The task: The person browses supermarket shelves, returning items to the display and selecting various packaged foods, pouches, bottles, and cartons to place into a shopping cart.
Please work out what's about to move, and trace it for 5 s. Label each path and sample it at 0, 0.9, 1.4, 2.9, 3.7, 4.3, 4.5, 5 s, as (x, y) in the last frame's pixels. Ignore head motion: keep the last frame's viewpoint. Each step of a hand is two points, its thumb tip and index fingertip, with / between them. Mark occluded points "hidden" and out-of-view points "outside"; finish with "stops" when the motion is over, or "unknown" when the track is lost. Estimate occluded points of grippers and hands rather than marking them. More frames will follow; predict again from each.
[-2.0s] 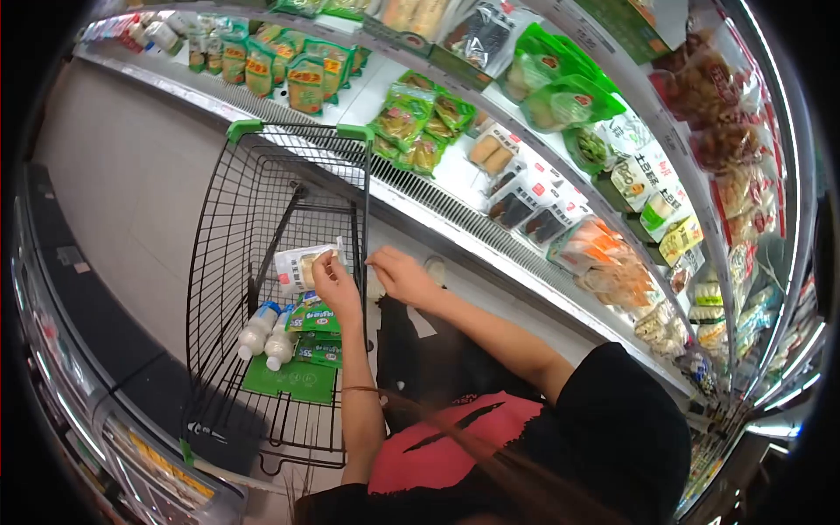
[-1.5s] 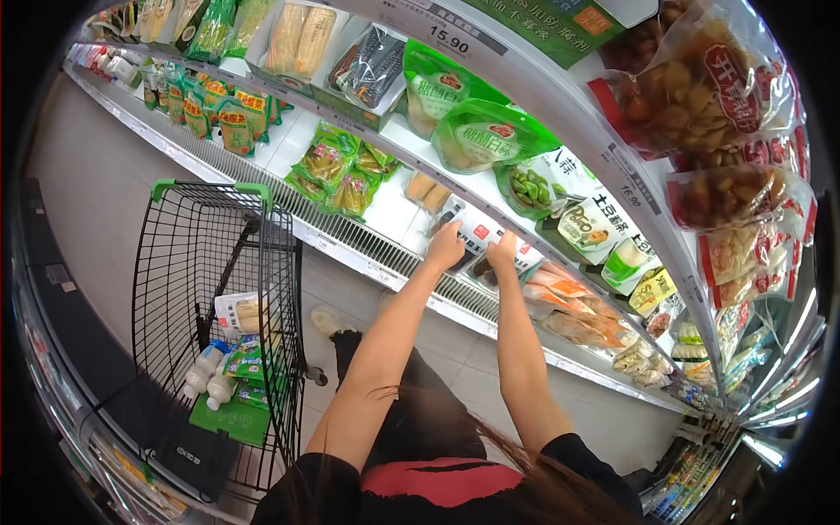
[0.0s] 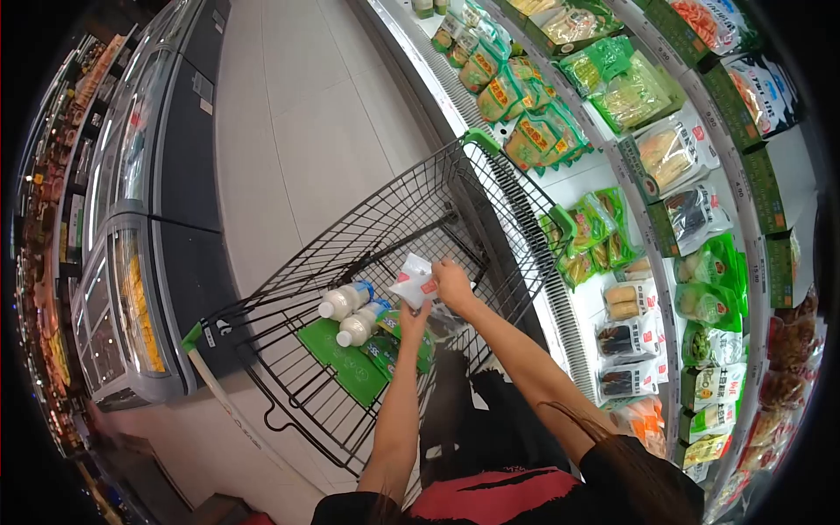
pack of pale yellow corn: (425, 276) (425, 276) (425, 276) (425, 276) (425, 276) (423, 275) (435, 286) (432, 295)
orange and white rice cake pouch: (635, 417) (635, 417) (635, 417) (557, 380) (461, 262) (468, 275) stops
left hand: (429, 301)/(419, 291) (421, 294)/(422, 296) (612, 386)/(616, 381) (560, 413)/(555, 388) (459, 290)/(457, 286) (422, 262)/(420, 260) (423, 259)/(419, 266) (414, 267)/(417, 265)
right hand: (435, 275)/(437, 275) (497, 366)/(496, 359) (619, 429)/(625, 425) (600, 440)/(613, 405) (481, 271)/(484, 264) (423, 293)/(429, 280) (421, 298)/(424, 283) (426, 304)/(429, 301)

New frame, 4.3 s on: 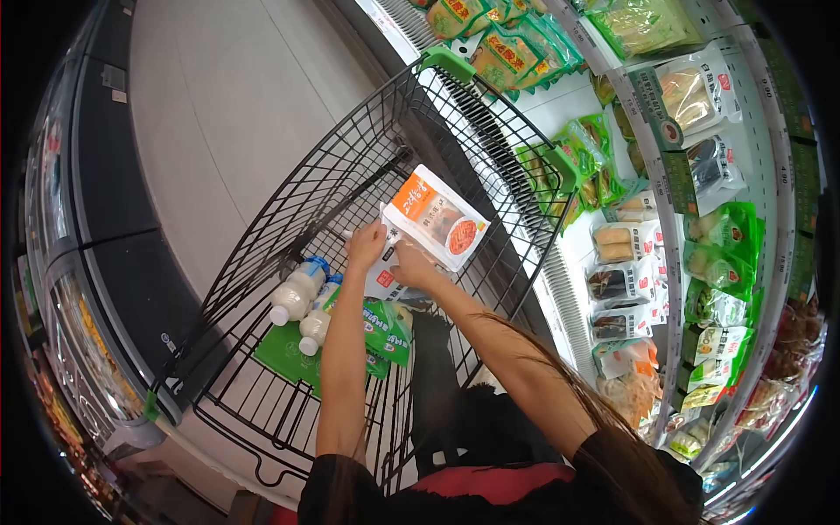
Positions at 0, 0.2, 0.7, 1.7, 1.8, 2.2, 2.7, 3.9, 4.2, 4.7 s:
black wire shopping cart: (361, 262) (361, 262) (361, 262) (361, 262) (361, 262) (361, 262) (361, 262) (361, 262) (361, 262) (348, 292)
pack of pale yellow corn: (388, 240) (404, 251) (400, 263) hidden hidden hidden hidden hidden hidden hidden
pack of black corn: (394, 282) (394, 282) (394, 282) (396, 281) (420, 288) (417, 295) stops
orange and white rice cake pouch: (626, 358) (626, 358) (626, 358) (626, 358) (626, 358) (626, 358) (616, 362) (398, 224) (407, 257) (426, 226)
left hand: (385, 228)/(382, 224) (385, 223)/(382, 229) (376, 235)/(379, 229) (374, 260)/(364, 251) (420, 261)/(409, 245) (637, 366)/(643, 359) (642, 367)/(644, 363) (483, 371)/(469, 342) (430, 314)/(432, 303) (476, 355)/(472, 333)
right hand: (394, 269)/(398, 250) (392, 277)/(392, 257) (400, 282)/(402, 275) (455, 297)/(455, 287) (530, 325)/(523, 317) (615, 384)/(616, 378) (648, 378)/(649, 375) (548, 362)/(570, 318) (460, 289)/(470, 269) (462, 352)/(468, 341)

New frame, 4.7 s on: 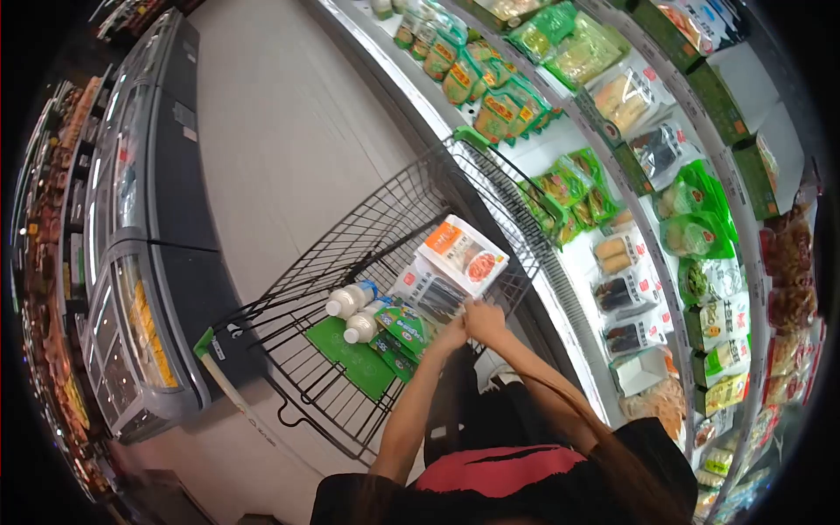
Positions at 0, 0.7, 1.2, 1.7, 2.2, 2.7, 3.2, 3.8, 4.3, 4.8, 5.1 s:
black wire shopping cart: (387, 289) (424, 316) (456, 361) (477, 411) (505, 457) (515, 492) (531, 512) (538, 516) (532, 522) (530, 517) (524, 502)
left hand: (479, 327)/(478, 314) (472, 403)/(462, 394) (492, 449)/(484, 443) (503, 495)/(490, 486) outside outside outside outside outside outside outside
right hand: (465, 317)/(470, 310) (474, 401)/(478, 398) (495, 456)/(502, 447) (506, 502)/(512, 491) outside outside outside outside outside outside outside

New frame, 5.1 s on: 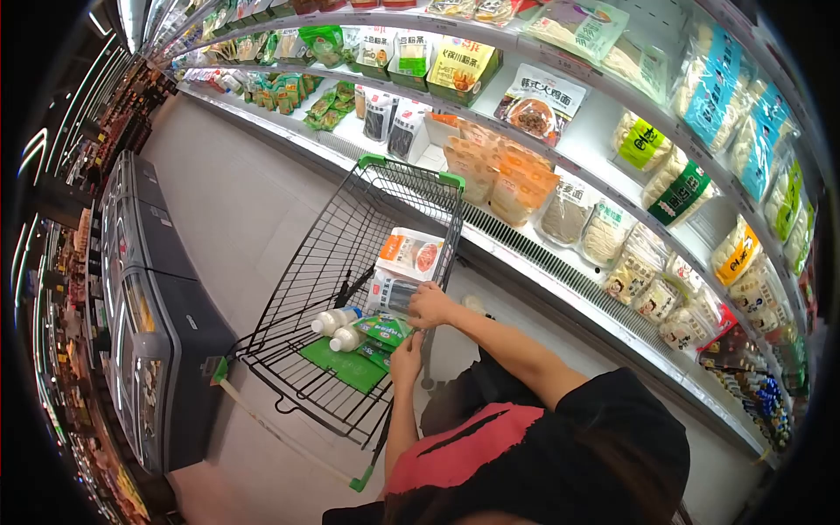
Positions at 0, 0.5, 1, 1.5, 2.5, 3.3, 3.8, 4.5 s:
black wire shopping cart: (354, 302) (337, 288) (323, 272) (325, 262) stops
Korean spicy noodle pouch: (538, 106) (538, 106) (538, 106) (542, 131) (382, 254) (383, 227) stops
Korean spicy noodle pouch: hidden hidden hidden hidden (538, 95) (538, 95) (540, 104) (347, 197)
left hand: (418, 333)/(415, 340) (379, 309)/(381, 317) (379, 243)/(370, 247) (504, 108)/(498, 97) (354, 258)/(353, 258) (420, 143)/(423, 138) (508, 100)/(506, 96) (340, 220)/(341, 213)
right hand: (411, 323)/(419, 315) (373, 301)/(384, 289) (367, 229)/(371, 228) (552, 128)/(566, 130) (366, 222)/(373, 213) (450, 140)/(449, 133) (559, 118)/(560, 122) (364, 188)/(372, 190)

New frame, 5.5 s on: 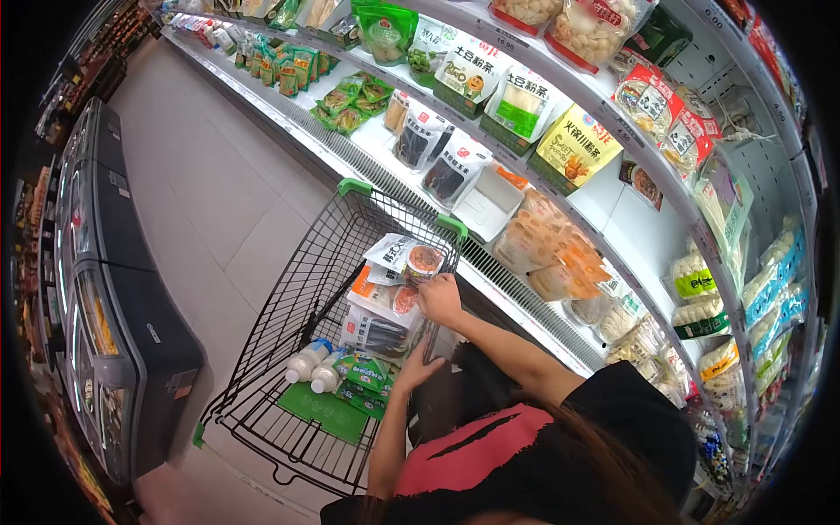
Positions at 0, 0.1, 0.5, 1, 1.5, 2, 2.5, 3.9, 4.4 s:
black wire shopping cart: (341, 328) (337, 329) (320, 322) (293, 297) (265, 261) (253, 244) stops
yellow sweet potato noodle pouch: (577, 147) (577, 147) (577, 147) (577, 147) (577, 147) (577, 147) (573, 154) (283, 236) (290, 270)
left hand: (442, 359)/(427, 336) (435, 354)/(422, 331) (402, 338)/(400, 313) (373, 316)/(374, 290) (332, 270)/(331, 257) (340, 217)/(329, 184) (552, 144)/(557, 124) (267, 248)/(269, 242) (285, 249)/(286, 249)
right hand: (421, 295)/(427, 295) (417, 294)/(422, 293) (391, 275)/(397, 274) (362, 247)/(366, 246) (320, 218)/(326, 218) (369, 154)/(372, 151) (586, 165)/(603, 171) (288, 216)/(292, 208) (285, 244)/(287, 242)

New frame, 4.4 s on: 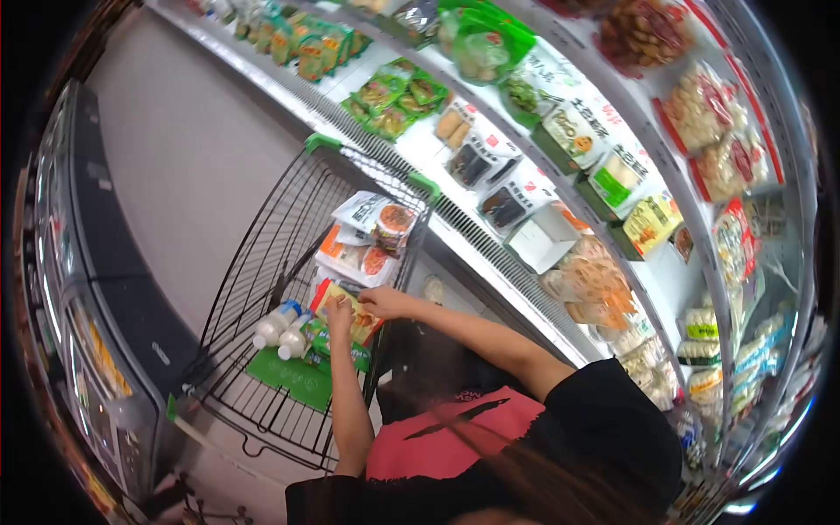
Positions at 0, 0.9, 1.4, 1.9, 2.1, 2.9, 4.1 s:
black wire shopping cart: (315, 295) (315, 295) (315, 295) (315, 295) (315, 295) (298, 294) (204, 189)
green and white potato noodle pouch: (619, 175) (623, 185) (638, 200) (377, 263) (356, 293) (339, 283) (339, 283)
left hand: (349, 299)/(346, 294) (609, 167)/(607, 149) (620, 191)/(614, 182) (375, 286)/(367, 275) (352, 311)/(351, 304) (400, 322)/(388, 309) (272, 179)/(271, 169)
right hand: (364, 308)/(361, 301) (638, 192)/(634, 192) (652, 207)/(651, 208) (402, 257)/(401, 238) (370, 277)/(367, 263) (371, 287)/(377, 283) (255, 156)/(257, 147)

